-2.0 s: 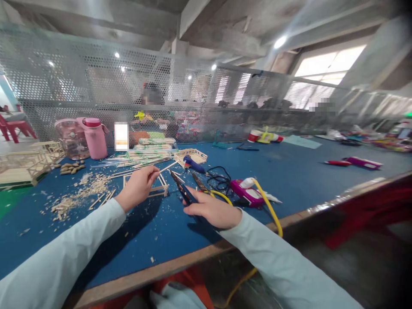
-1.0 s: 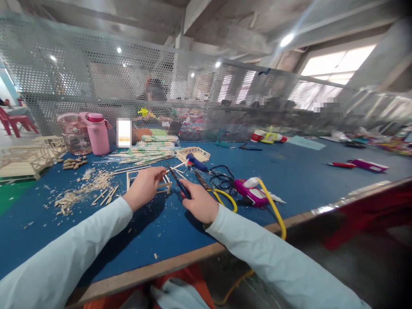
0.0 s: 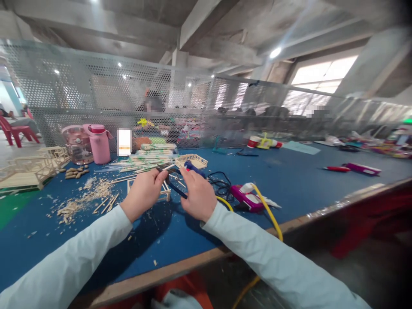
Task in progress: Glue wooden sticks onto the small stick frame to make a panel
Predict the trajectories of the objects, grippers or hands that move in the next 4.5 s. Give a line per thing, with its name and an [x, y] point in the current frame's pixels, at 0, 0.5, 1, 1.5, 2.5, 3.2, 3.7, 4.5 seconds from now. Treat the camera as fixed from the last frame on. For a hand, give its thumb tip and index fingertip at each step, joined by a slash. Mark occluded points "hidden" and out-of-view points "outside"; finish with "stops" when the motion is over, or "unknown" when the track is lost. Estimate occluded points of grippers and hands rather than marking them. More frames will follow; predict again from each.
blue-handled cutting pliers: [174, 179] [185, 182] hidden hidden [182, 181] stops
thin wooden stick: [158, 173] [139, 173] [157, 182] [150, 189] [149, 194] [150, 195] [152, 196] [149, 191]
left hand: [166, 170]/[163, 184] [145, 177]/[153, 168] [157, 183]/[164, 168] [123, 182]/[125, 180] [131, 199]/[128, 200] unknown
right hand: [182, 196]/[176, 172] [191, 191]/[188, 182] [167, 185]/[161, 181] [169, 184]/[168, 188] [168, 187]/[163, 190] [169, 191]/[170, 187] [173, 193]/[169, 190] [169, 188]/[168, 193]

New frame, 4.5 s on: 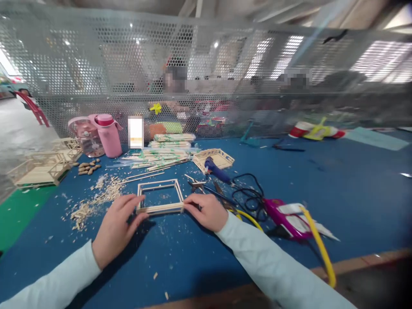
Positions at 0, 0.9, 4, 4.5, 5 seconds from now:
thin wooden stick: [161, 206] [167, 206] hidden [88, 209] [92, 208]
blue hot glue gun: [216, 171] [213, 166] [169, 189] [157, 193] [157, 195]
left hand: [147, 212]/[147, 198] [167, 208]/[171, 210] unknown
right hand: [185, 203]/[183, 208] [211, 172]/[213, 169] [171, 191]/[170, 199] [158, 195]/[161, 202] [158, 196]/[159, 202]

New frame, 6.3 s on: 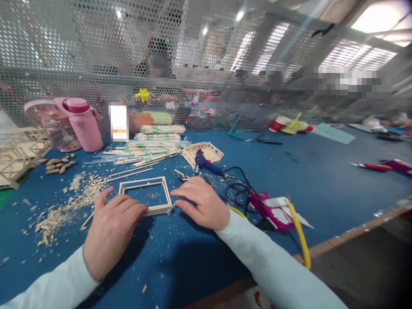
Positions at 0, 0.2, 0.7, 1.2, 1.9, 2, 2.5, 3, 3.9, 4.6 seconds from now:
left hand: [141, 210]/[147, 214] [145, 208]/[150, 211] [146, 206]/[151, 211] [144, 207]/[150, 202] [114, 219]/[116, 215] [114, 219]/[116, 215] [114, 220]/[117, 216] [109, 219]/[109, 211] [123, 217]/[123, 207] [117, 215]/[106, 195]
right hand: [177, 199]/[172, 194] [178, 197]/[174, 195] [180, 195]/[176, 197] [179, 198]/[173, 198] [173, 209]/[172, 204] [172, 209]/[172, 205] [173, 205]/[171, 206] [173, 208]/[174, 203] [173, 207]/[166, 204] [171, 205]/[176, 189]

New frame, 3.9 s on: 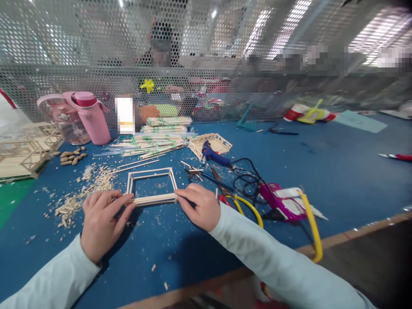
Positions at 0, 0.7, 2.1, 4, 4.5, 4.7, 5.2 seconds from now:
thin wooden stick: [136, 167] [136, 167] [138, 165] [193, 156] [201, 201] [193, 213] [164, 210]
left hand: [132, 204]/[133, 196] [127, 203]/[116, 185] [117, 170]/[119, 174] [132, 210]/[118, 214] unknown
right hand: [180, 196]/[173, 193] [178, 194]/[182, 179] [192, 188]/[188, 176] [201, 166]/[197, 174] [178, 213]/[177, 216] [170, 226]/[167, 229] [193, 195]/[192, 200]

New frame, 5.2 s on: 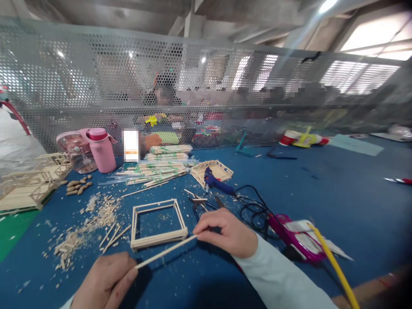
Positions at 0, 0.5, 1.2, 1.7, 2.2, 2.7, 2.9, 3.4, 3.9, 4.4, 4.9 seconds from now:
blue-handled cutting pliers: [202, 205] [202, 205] [202, 205] [202, 205] [202, 205] [202, 205] [202, 205] [202, 205] [206, 205] [213, 201] [215, 218]
thin wooden stick: [167, 251] [161, 231] [161, 234] [164, 234] [164, 235] [164, 227] [167, 237] [173, 245] [160, 263] [180, 258] [193, 298]
left hand: [136, 269]/[133, 288] [132, 246]/[127, 237] [132, 246]/[132, 239] [133, 248]/[132, 241] [134, 248]/[132, 242] [130, 247]/[122, 226] [155, 245]/[161, 233] [171, 243]/[174, 254] [174, 260]/[174, 280] [188, 256]/[194, 274] [204, 290]/[203, 306]
right hand: [196, 232]/[196, 238] [191, 223]/[188, 229] [188, 225]/[184, 232] [189, 228]/[187, 232] [188, 228]/[185, 233] [190, 221]/[186, 227] [182, 233]/[175, 235] [185, 243]/[177, 241] [214, 221]/[213, 222] [251, 221]/[246, 234] outside/[180, 219]

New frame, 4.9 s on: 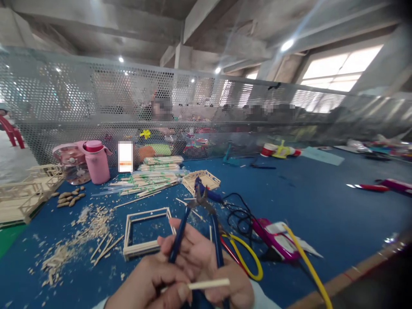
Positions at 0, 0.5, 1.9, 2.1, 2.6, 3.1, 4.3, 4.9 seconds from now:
blue-handled cutting pliers: [200, 216] [180, 233] [182, 244] [193, 245] [188, 221] [183, 212] stops
thin wooden stick: [180, 288] [152, 224] [152, 241] [158, 247] [136, 281] [153, 227] [150, 241] [150, 240]
left hand: [189, 277]/[190, 297] [157, 223]/[160, 238] [162, 232]/[157, 259] [168, 246]/[171, 264] [152, 273]/[167, 246] [135, 240]/[142, 220] [127, 249]/[126, 246] [125, 250]/[125, 245]
right hand: [208, 297]/[170, 219] [192, 262]/[176, 221] [199, 270]/[181, 226] [212, 284]/[182, 237] [188, 235]/[193, 209] [175, 229]/[170, 232] [176, 239]/[175, 237] [175, 238]/[174, 238]

